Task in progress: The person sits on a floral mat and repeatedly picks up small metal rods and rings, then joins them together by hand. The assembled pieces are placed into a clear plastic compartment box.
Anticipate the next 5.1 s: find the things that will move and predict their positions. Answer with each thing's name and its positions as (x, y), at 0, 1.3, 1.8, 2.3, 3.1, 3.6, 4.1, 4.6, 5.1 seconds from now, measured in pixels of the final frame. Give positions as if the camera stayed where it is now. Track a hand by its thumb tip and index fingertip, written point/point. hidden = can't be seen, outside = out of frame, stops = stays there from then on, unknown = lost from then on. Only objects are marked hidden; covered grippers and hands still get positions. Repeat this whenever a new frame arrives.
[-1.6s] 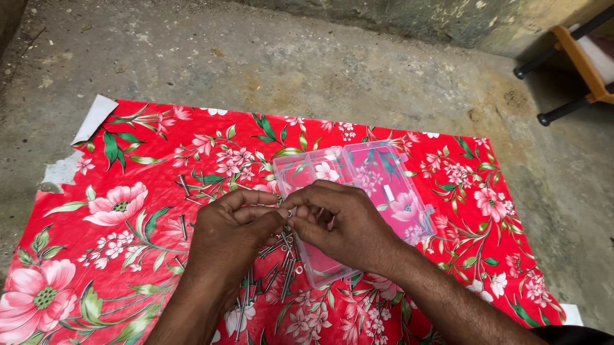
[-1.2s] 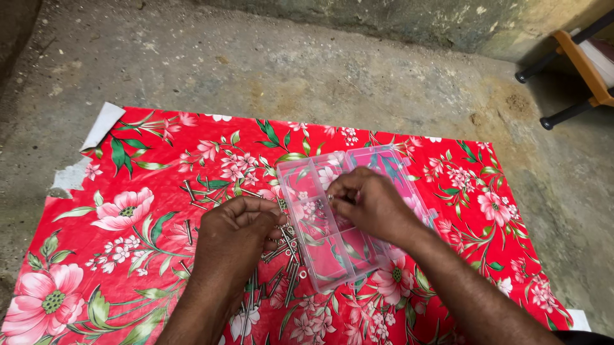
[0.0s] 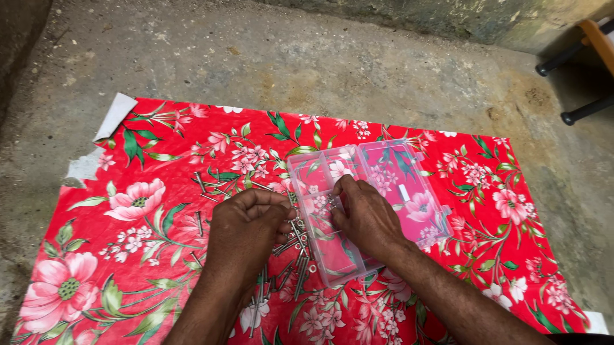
left hand: (284, 209)/(287, 206) (283, 207)/(286, 204) (260, 192)/(265, 187) (218, 193)/(213, 204) (232, 258)/(229, 248) (241, 257)/(244, 243) (265, 269)/(283, 238) (271, 273)/(284, 246) (270, 276)/(272, 264)
right hand: (334, 213)/(341, 193) (334, 218)/(330, 203) (328, 209)/(325, 197) (321, 273)/(315, 264) (322, 291)/(303, 246) (314, 297)/(286, 254) (312, 266)/(301, 234) (313, 279)/(294, 252) (316, 260)/(313, 247)

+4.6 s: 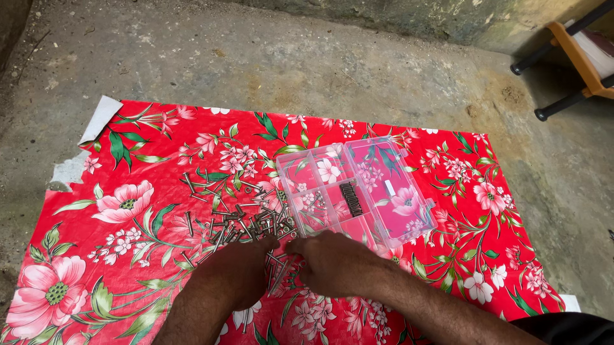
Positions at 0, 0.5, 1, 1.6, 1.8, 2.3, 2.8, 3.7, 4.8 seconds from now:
small metal nut: hidden hidden hidden hidden hidden (283, 232) (291, 203) (302, 221) (303, 219)
thin metal bolt: hidden hidden hidden hidden hidden hidden (285, 203) (296, 221) (299, 221)
left hand: (261, 271)/(274, 244) (260, 274)/(261, 262) (262, 274)/(260, 262) (258, 270)/(259, 262) (258, 269)/(259, 260) (269, 224)/(267, 235) (283, 205)/(286, 207) (290, 222)/(297, 228) (294, 221)/(298, 223)
right hand: (303, 276)/(283, 250) (305, 257)/(303, 244) (298, 264)/(294, 251) (306, 260)/(299, 250) (305, 261)/(299, 251) (289, 236)/(294, 232) (292, 214)/(300, 206) (308, 231)/(300, 209) (307, 229)/(305, 213)

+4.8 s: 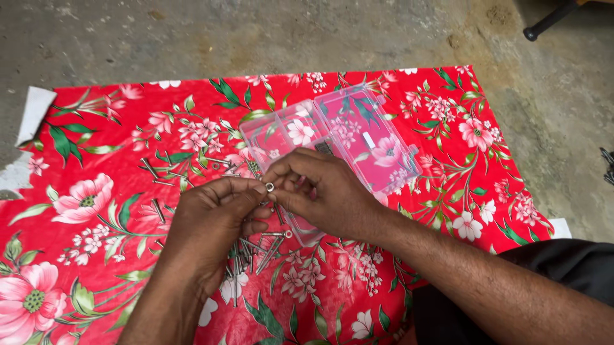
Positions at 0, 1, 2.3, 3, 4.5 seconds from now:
small metal nut: (270, 187) (269, 191) (274, 190) (273, 191) (298, 172)
left hand: (260, 190)/(267, 192) (258, 192)/(269, 196) (265, 193)/(272, 194) (267, 197)/(273, 195) (249, 184)/(258, 187)
right hand: (274, 197)/(269, 181) (273, 203)/(273, 186) (273, 200)/(271, 188) (274, 201)/(268, 185) (302, 184)/(302, 174)

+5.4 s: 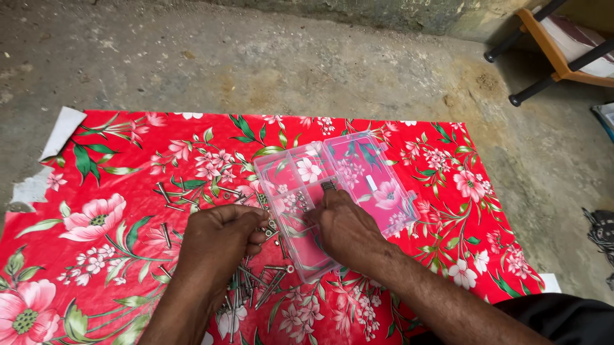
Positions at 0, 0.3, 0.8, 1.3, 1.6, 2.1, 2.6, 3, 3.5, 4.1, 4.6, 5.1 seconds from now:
small metal nut: hidden hidden hidden hidden hidden hidden hidden hidden (265, 255) hidden hidden (273, 229)
left hand: (257, 215)/(265, 219) (258, 216)/(265, 221) (249, 213)/(259, 216) (214, 193)/(227, 196) (218, 199)/(226, 200) (199, 261)/(217, 215) (226, 271)/(240, 247) (246, 271)/(261, 239) (262, 268)/(265, 254) (254, 263)/(261, 252) (263, 264)/(255, 258) (268, 230)/(273, 235)
right hand: (322, 229)/(308, 218) (324, 227)/(308, 219) (328, 223)/(310, 216) (328, 223)/(316, 220) (316, 223)/(305, 212) (284, 261)/(274, 241) (290, 310)/(271, 258) (294, 301)/(283, 246) (295, 297)/(277, 250) (295, 287)/(281, 254) (289, 268)/(275, 244) (279, 239)/(270, 222)

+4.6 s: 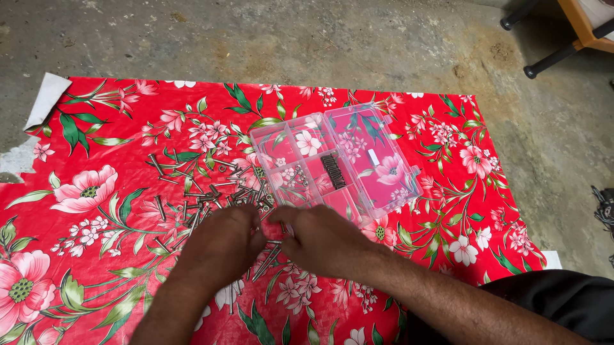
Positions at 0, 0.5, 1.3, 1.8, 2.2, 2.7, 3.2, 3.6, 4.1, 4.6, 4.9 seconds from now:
left hand: (259, 237)/(252, 231) (264, 203)/(270, 207) (266, 196)/(272, 203) (268, 196)/(272, 203) (266, 197)/(272, 199) (269, 200)/(275, 205) (267, 196)/(274, 199) (268, 196)/(273, 199) (268, 197)/(272, 199) (266, 196)/(270, 200) (270, 200)/(274, 202)
right hand: (286, 241)/(272, 217) (275, 212)/(266, 194) (277, 205)/(269, 186) (277, 204)/(271, 187) (276, 204)/(271, 187) (277, 207)/(274, 190) (277, 206)/(277, 189) (278, 204)/(280, 189) (277, 204)/(278, 188) (278, 207)/(273, 190) (276, 206)/(276, 192)

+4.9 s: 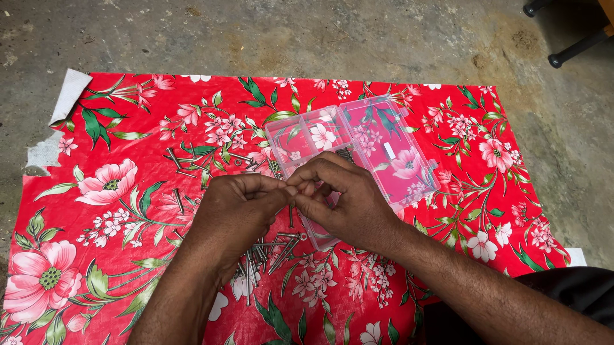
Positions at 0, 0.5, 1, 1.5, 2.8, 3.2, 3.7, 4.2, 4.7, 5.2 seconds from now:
small metal nut: (292, 191) (294, 189) (291, 187) (291, 190) (324, 172) (320, 179) (305, 169) hidden hidden hidden
thin metal bolt: (289, 189) (290, 190) (286, 185) (287, 191) (328, 172) (323, 179) hidden hidden hidden hidden
left hand: (287, 194)/(291, 196) (286, 190)/(288, 198) (282, 188)/(286, 195) (285, 191)/(287, 197) (272, 179)/(272, 193) (271, 180)/(273, 191) (269, 184)/(273, 191) (268, 181)/(271, 194) stops
right hand: (293, 199)/(293, 185) (295, 201)/(290, 183) (294, 202)/(286, 179) (291, 203)/(291, 185) (330, 178)/(325, 166) (324, 187)/(324, 174) (313, 178)/(309, 166) (311, 177)/(316, 163) (312, 170)/(320, 159) (319, 180)/(312, 175)

